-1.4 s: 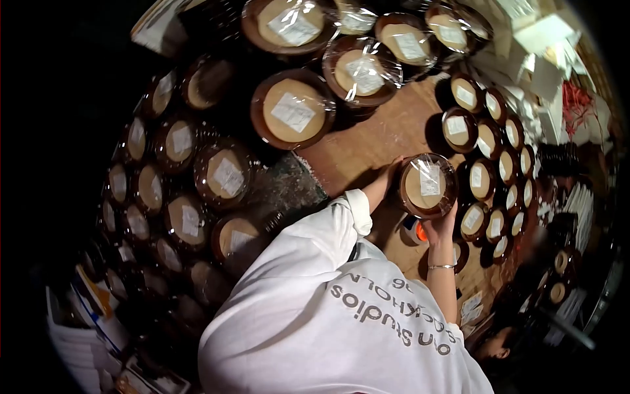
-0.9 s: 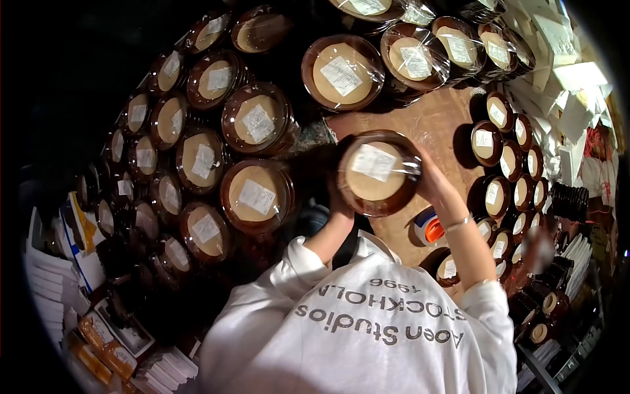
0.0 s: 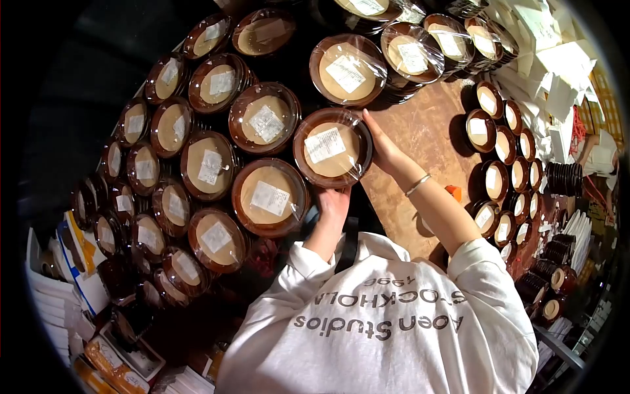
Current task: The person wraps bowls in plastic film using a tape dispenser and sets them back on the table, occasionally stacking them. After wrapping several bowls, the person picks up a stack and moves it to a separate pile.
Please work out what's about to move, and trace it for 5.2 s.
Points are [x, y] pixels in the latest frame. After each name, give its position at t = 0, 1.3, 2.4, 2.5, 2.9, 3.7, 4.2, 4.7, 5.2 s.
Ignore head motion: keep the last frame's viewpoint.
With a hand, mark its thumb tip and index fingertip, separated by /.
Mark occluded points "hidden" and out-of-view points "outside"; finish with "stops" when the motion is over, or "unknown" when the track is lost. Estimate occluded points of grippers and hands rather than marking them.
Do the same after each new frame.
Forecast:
brown ceramic bowl bundle with label: hidden [468, 258] [444, 178] [430, 173] [416, 172] stops
left hand: [316, 175]/[328, 163] [468, 249]/[471, 235] [432, 167]/[426, 156] [421, 169]/[414, 157] [404, 168]/[398, 156] [404, 182]/[388, 169] [396, 295]/[395, 291] [401, 310]/[402, 309] [402, 306]/[403, 306]
right hand: [365, 112]/[345, 120] [462, 269]/[447, 270] [453, 190]/[447, 191] [439, 182]/[436, 184] [428, 179]/[423, 182] [383, 267]/[388, 265] [387, 299]/[386, 302] [380, 296]/[381, 294] [395, 304]/[392, 306]

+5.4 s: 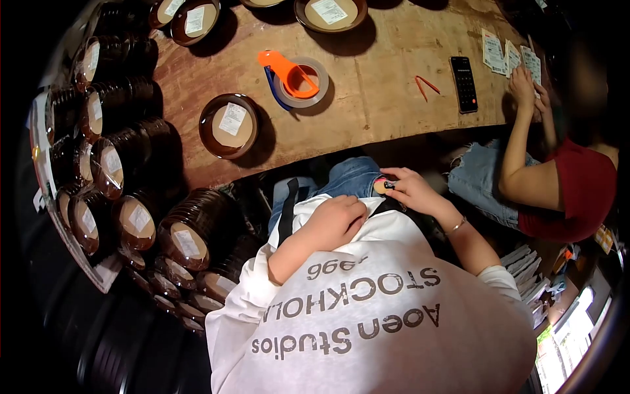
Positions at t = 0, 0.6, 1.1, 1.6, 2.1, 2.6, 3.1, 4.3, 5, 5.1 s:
brown ceramic bowl bundle with label: [229, 125] [229, 125] [229, 126] [256, 103] [268, 105] [264, 108] stops
orange and blue tape dispenser: [294, 79] [294, 79] [315, 79] [322, 76] [329, 76] [344, 91] [288, 215] [292, 231] [295, 225] [292, 230]
left hand: [362, 221]/[362, 216] [214, 150]/[186, 160] [222, 139]/[217, 138] [246, 118]/[238, 115] [247, 121]/[250, 122] [225, 139]/[219, 134] [251, 213]/[264, 182] [240, 339]/[211, 310] [231, 304]/[219, 305] [228, 301]/[214, 302]
right hand: [391, 194]/[395, 193] [330, 87]/[339, 72] [330, 75]/[341, 60] [315, 98]/[329, 77] [319, 100]/[336, 82] [342, 118]/[337, 100] [327, 245]/[292, 222] [313, 250]/[282, 249] [317, 246]/[283, 244] [315, 252]/[279, 249]

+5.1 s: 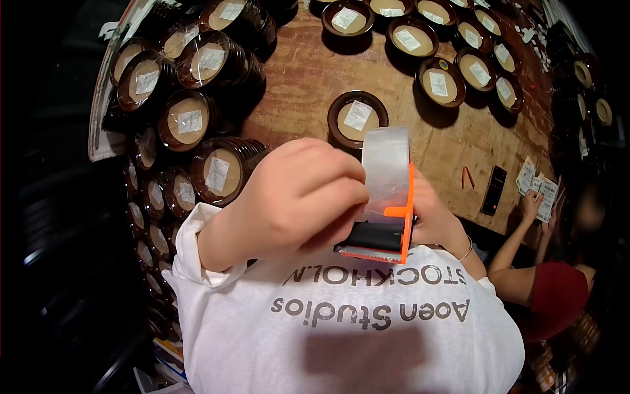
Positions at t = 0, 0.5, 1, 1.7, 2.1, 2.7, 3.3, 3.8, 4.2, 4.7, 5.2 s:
orange and blue tape dispenser: [384, 200] [377, 188] [390, 188] [463, 195] [477, 166] [467, 139] [463, 151] [449, 153] [425, 156] [408, 146] [405, 145]
left hand: [352, 205]/[358, 193] [347, 189]/[348, 177] [340, 171]/[334, 163] [282, 58]/[282, 58] [297, 90]/[294, 95] [315, 107]/[313, 109] [332, 116]/[326, 107] [337, 109]/[335, 108] [383, 158]/[394, 134] [379, 156]/[388, 143] [380, 151]/[388, 140]
right hand: [386, 226]/[370, 206] [383, 225]/[374, 193] [402, 230]/[393, 197] [472, 229]/[462, 210] [497, 199]/[478, 180] [486, 162]/[471, 153] [475, 169]/[468, 163] [450, 154]/[452, 163] [419, 155]/[428, 161] [396, 145]/[408, 139] [396, 144]/[407, 137]

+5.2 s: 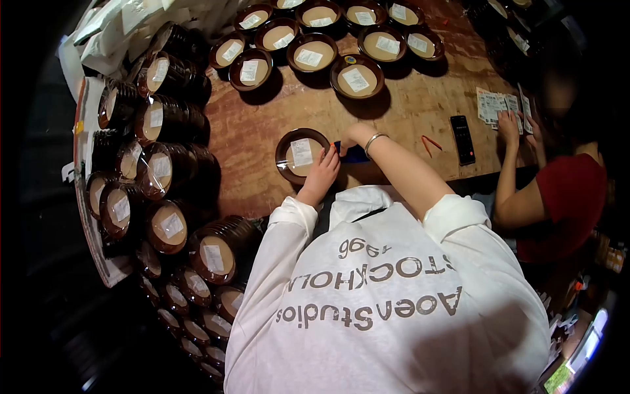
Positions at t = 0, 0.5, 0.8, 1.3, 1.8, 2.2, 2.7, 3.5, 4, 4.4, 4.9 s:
brown ceramic bowl bundle with label: [302, 156] [300, 155] [300, 156] [294, 148] [300, 156] [284, 150] stops
orange and blue tape dispenser: [352, 153] [366, 138] [380, 140] [393, 146] [387, 148] [357, 140] [349, 184] [347, 212] [335, 217] [331, 214] [326, 219]
left hand: [334, 170]/[336, 157] [333, 168]/[336, 155] [330, 167]/[330, 155] [333, 152]/[328, 147] [291, 143]/[280, 140] [286, 162]/[300, 161] [271, 192]/[258, 160] [293, 183]/[294, 156] [280, 163]/[278, 131] [275, 163]/[282, 151] [276, 176]/[272, 169]
right hand: [343, 157]/[352, 144] [345, 161]/[345, 149] [372, 139]/[378, 142] [432, 143]/[397, 145] [435, 156]/[397, 163] [388, 152]/[356, 145] [363, 224]/[333, 193] [363, 240]/[342, 219] [366, 231]/[343, 219] [359, 226]/[352, 215] [355, 230]/[344, 221]

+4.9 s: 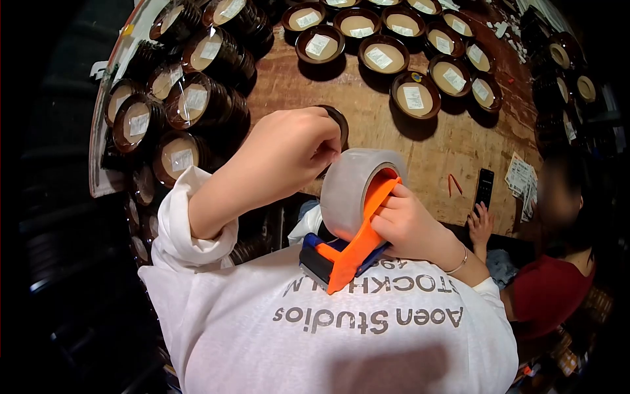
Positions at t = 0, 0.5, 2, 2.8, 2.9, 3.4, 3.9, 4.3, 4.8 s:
brown ceramic bowl bundle with label: [330, 123] [330, 123] [330, 123] [330, 123] [330, 123] [330, 123] [317, 130] [318, 130] [306, 116]
orange and blue tape dispenser: [354, 217] [356, 209] [439, 174] [359, 72] [359, 73] [369, 82] [385, 97] [392, 103] [363, 101]
left hand: [332, 157]/[331, 149] [337, 150]/[328, 145] [238, 93]/[239, 101] [290, 144]/[284, 151] [294, 144]/[287, 149] [282, 138]/[287, 134] [346, 155]/[339, 139] [334, 149]/[334, 133] [309, 131]/[302, 119]
right hand: [376, 237]/[372, 225] [376, 234]/[373, 216] [455, 196]/[442, 182] [359, 71]/[371, 60] [358, 73]/[372, 62] [372, 81]/[381, 78] [385, 98]/[391, 99] [394, 104]/[395, 105] [366, 94]/[367, 105]

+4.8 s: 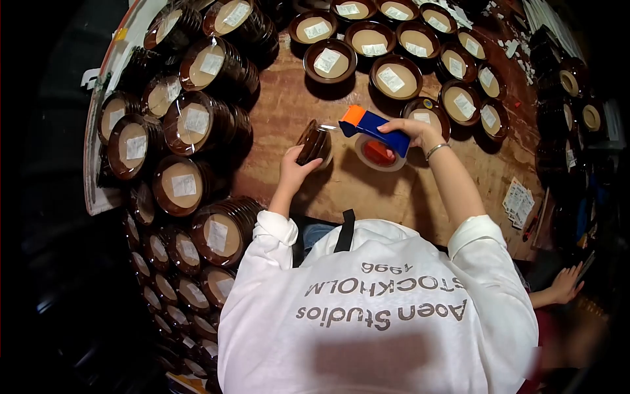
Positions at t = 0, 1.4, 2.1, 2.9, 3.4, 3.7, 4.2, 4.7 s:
brown ceramic bowl bundle with label: [315, 144] [307, 148] [327, 128] [352, 163] [361, 166] [360, 165] [325, 139] [325, 139]
orange and blue tape dispenser: [377, 136] [363, 185] [369, 167] [368, 199] [374, 201] [380, 198] [393, 205] [380, 206]
left hand: [318, 162]/[311, 148] [287, 163]/[278, 140] [320, 135]/[301, 118] [342, 155]/[331, 171] [354, 152]/[348, 138] [352, 147]/[343, 146] [308, 130]/[298, 136] [306, 133]/[291, 122]
right hand: [381, 130]/[380, 140] [363, 174]/[357, 182] [380, 151]/[368, 158] [367, 191]/[359, 202] [371, 196]/[367, 206] [379, 197]/[377, 205] [395, 203]/[392, 214] [374, 197]/[377, 207]

